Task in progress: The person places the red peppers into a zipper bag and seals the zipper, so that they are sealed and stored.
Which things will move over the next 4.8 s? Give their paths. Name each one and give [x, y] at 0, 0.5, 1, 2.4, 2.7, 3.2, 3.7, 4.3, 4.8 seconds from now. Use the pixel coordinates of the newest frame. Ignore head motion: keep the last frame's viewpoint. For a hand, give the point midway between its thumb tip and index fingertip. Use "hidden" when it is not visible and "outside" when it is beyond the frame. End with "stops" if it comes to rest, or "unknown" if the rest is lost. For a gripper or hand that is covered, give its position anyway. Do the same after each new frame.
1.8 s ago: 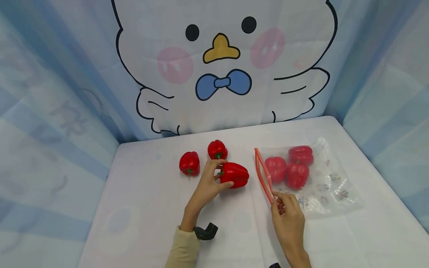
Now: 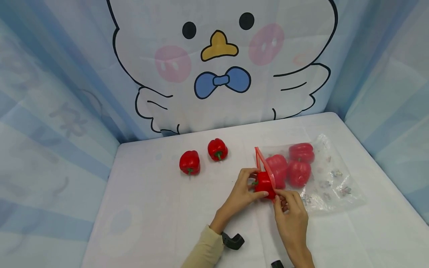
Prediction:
red bell pepper: [269, 185] [275, 186] [278, 187] [300, 190] [307, 191] [313, 194] [317, 194] stops
red bell pepper: [299, 173] [300, 174] [301, 175] [311, 175] [312, 174] [314, 174] stops
left hand: [264, 180] [266, 183] [268, 185] [279, 189] [281, 189] [284, 194] [289, 194] [279, 194] [266, 183]

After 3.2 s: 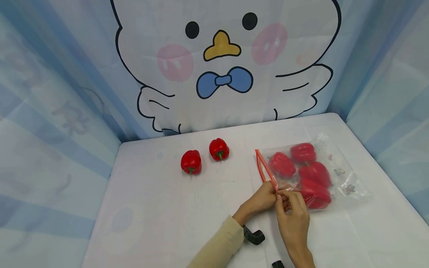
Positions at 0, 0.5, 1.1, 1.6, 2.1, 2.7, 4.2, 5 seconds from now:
left hand: [286, 194] [290, 194] [281, 194] [268, 183] [255, 172] [228, 157] [199, 158] [193, 154]

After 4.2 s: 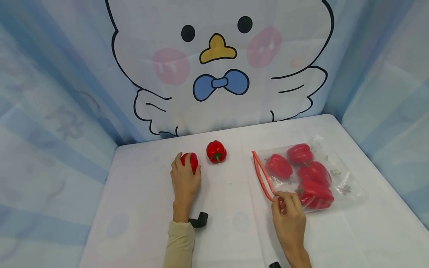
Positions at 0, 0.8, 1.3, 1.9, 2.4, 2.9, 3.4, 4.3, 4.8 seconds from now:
red bell pepper: [190, 162] [192, 162] [194, 161] [198, 163] [212, 171] [231, 177] [244, 182] [260, 184] [266, 183]
left hand: [197, 161] [190, 156] [190, 155] [194, 159] [208, 164] [228, 168] [241, 172] [257, 178] [261, 178]

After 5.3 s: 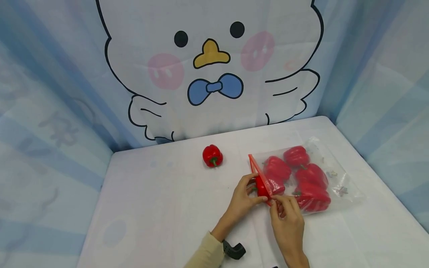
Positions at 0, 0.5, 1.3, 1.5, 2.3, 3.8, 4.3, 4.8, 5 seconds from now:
red bell pepper: [270, 185] [274, 183] [281, 182] [282, 182] stops
left hand: [264, 184] [266, 183] [270, 185] [271, 185] [273, 185] [225, 161] [218, 154] stops

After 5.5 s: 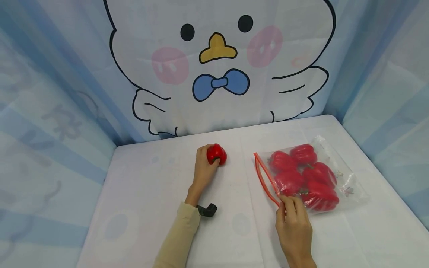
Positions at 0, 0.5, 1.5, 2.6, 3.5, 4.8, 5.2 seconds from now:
red bell pepper: [322, 197] [322, 197] [322, 197] [326, 195] [330, 195] stops
red bell pepper: [290, 182] [290, 182] [290, 182] [295, 180] [303, 175] stops
red bell pepper: [217, 155] [223, 163] [263, 190] [273, 195] [283, 188] [288, 192] [300, 198]
red bell pepper: [321, 174] [321, 174] [321, 174] [326, 174] [334, 175] stops
left hand: [217, 152] [223, 160] [263, 185] [274, 188] [281, 184] [277, 190] [285, 194]

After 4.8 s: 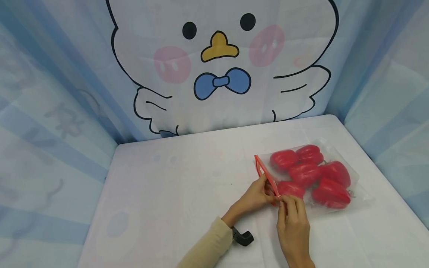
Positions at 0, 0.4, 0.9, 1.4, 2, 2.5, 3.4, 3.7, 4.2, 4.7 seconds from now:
red bell pepper: [332, 194] [332, 194] [338, 193] stops
red bell pepper: [290, 192] [302, 198] [310, 199] stops
left hand: [279, 190] [286, 193] [289, 194] [288, 194] [267, 199] [281, 217] [286, 223] [286, 223] [287, 222] [285, 216]
right hand: [281, 200] [281, 200] [280, 200] [280, 200] [293, 203] [300, 219] [284, 228] stops

